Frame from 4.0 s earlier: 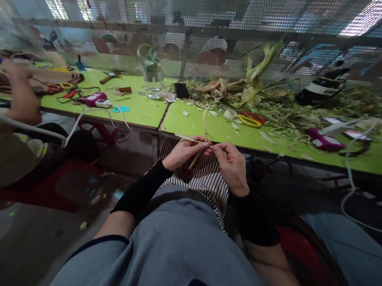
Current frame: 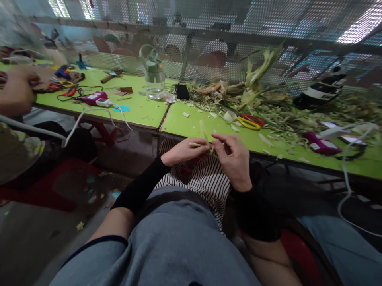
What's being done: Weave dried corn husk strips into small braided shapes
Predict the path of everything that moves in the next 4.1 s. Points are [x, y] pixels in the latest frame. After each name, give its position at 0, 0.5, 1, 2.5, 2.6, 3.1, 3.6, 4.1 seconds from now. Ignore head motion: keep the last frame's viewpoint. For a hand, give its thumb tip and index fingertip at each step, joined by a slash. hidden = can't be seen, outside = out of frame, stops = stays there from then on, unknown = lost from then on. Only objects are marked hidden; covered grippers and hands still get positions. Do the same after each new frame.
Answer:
woven pale green corn husk strips: [211, 146] [211, 152] [210, 153] [210, 152] [210, 152] [212, 154] [212, 153] [220, 147]
left hand: [212, 148]/[211, 153] [213, 151]/[213, 154] [210, 150]/[212, 154] [208, 155]/[215, 155] [209, 155]/[216, 155] [210, 156]/[213, 154] [216, 154]/[215, 154] [222, 147]/[221, 148]
right hand: [211, 141]/[208, 138] [213, 145]/[208, 144] [211, 152]/[211, 154] [212, 153]/[209, 156] [212, 153]/[209, 156] [214, 153]/[210, 152] [214, 150]/[211, 152] [225, 143]/[222, 143]

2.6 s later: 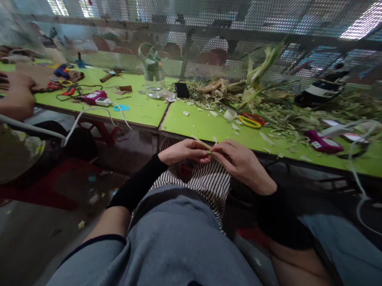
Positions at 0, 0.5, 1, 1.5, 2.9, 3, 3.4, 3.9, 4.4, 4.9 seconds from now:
woven pale green corn husk strips: [211, 151] [212, 152] [212, 152] [220, 145] [221, 140] [224, 141] [221, 140] [219, 140] [211, 140] [218, 145]
left hand: [209, 154]/[216, 154] [210, 155]/[214, 153] [216, 153]/[215, 153] [223, 146]/[222, 146] [217, 145]/[221, 129] [219, 144]/[221, 130] [219, 144]/[222, 139] [225, 144]/[225, 141] [214, 150]/[210, 155] [220, 145]/[217, 149]
right hand: [212, 152]/[210, 155] [214, 152]/[211, 151] [215, 149]/[212, 151] [225, 141]/[223, 142] [226, 130]/[223, 138] [235, 126]/[230, 134] [235, 127]/[229, 135] [229, 127]/[223, 134] [207, 140]/[208, 137] [222, 128]/[225, 126]

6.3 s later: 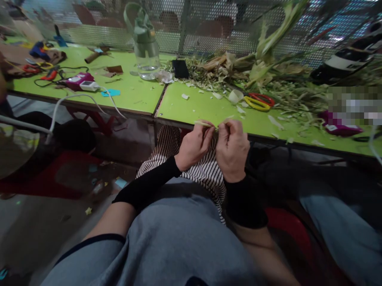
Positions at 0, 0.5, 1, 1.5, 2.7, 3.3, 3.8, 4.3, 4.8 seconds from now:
woven pale green corn husk strips: [215, 128] [215, 134] [216, 141] [214, 135] [211, 137] [209, 130] [210, 135] [214, 137] [215, 140]
left hand: [212, 128]/[211, 130] [215, 121]/[211, 130] [229, 145]/[214, 142] [219, 141]/[214, 142] [210, 134]/[209, 135] [209, 132]/[206, 129] [212, 134]/[207, 131] [216, 136]/[213, 133] [220, 143]/[215, 140]
right hand: [219, 126]/[215, 126] [224, 134]/[216, 135] [224, 127]/[221, 132] [211, 129]/[211, 133] [215, 135]/[213, 136] [215, 139]/[217, 144] [203, 152]/[206, 163] [228, 135]/[221, 134] [225, 139]/[217, 139]

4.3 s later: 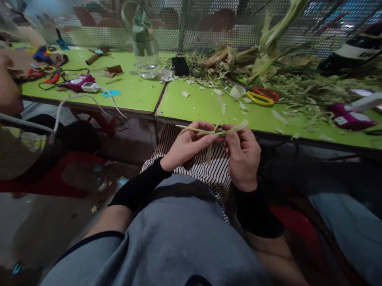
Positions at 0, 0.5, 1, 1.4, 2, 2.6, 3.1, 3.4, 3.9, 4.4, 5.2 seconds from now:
woven pale green corn husk strips: [215, 133] [217, 137] [217, 136] [222, 119] [215, 94] [215, 100] [213, 96] [215, 98] [220, 98] [222, 95] [221, 89]
left hand: [217, 133]/[214, 130] [222, 140]/[216, 137] [217, 133]/[219, 136] [224, 120]/[223, 120] [215, 95]/[214, 96] [217, 102]/[214, 102] [213, 94]/[214, 97] [217, 99]/[215, 101] [223, 97]/[218, 97] [228, 92]/[222, 96] [228, 85]/[219, 91]
right hand: [230, 131]/[222, 131] [226, 135]/[219, 136] [221, 132]/[219, 133] [222, 116]/[223, 116] [217, 89]/[218, 93] [215, 92]/[220, 98] [213, 93]/[218, 95] [213, 95]/[219, 99] [219, 93]/[225, 94] [223, 91]/[223, 96] [224, 84]/[229, 98]

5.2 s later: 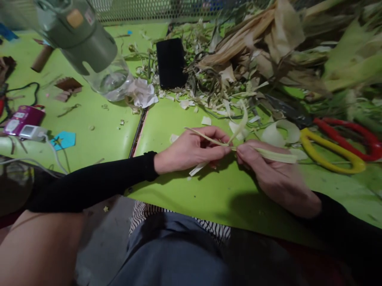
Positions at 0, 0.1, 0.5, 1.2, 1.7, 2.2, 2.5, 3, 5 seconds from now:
woven pale green corn husk strips: [230, 147] [229, 146] [233, 157] [233, 151] [232, 151] [236, 140] [232, 144] [232, 146] [232, 155]
left hand: [245, 151]/[226, 146] [245, 153]/[227, 147] [234, 162]/[231, 158] [236, 151]/[231, 149] [241, 150]/[223, 150] [238, 140]/[221, 139] [243, 152]/[236, 141] [246, 154]/[227, 151] [252, 168]/[233, 165]
right hand: [237, 140]/[245, 164] [237, 138]/[239, 155] [233, 147]/[231, 156] [228, 150]/[230, 151] [225, 153]/[226, 154] [234, 138]/[237, 140] [232, 141]/[240, 142] [237, 139]/[234, 148] unknown

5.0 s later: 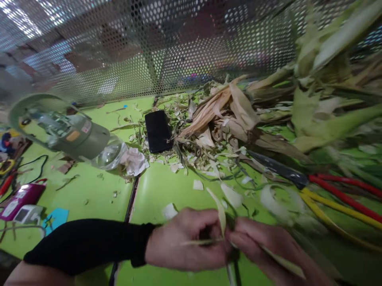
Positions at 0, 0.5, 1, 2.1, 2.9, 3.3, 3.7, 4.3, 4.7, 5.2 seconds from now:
woven pale green corn husk strips: [226, 241] [226, 188] [236, 206] [221, 187] [233, 203] [225, 193] [229, 206] [240, 209] [236, 209] [230, 200]
left hand: [250, 274]/[232, 254] [225, 198]/[229, 183] [236, 204]/[231, 199] [223, 187]/[222, 183] [243, 212]/[228, 196] [233, 195]/[220, 186] [242, 223]/[230, 210] [250, 218]/[239, 217] [248, 219]/[235, 220] [245, 218]/[238, 215]

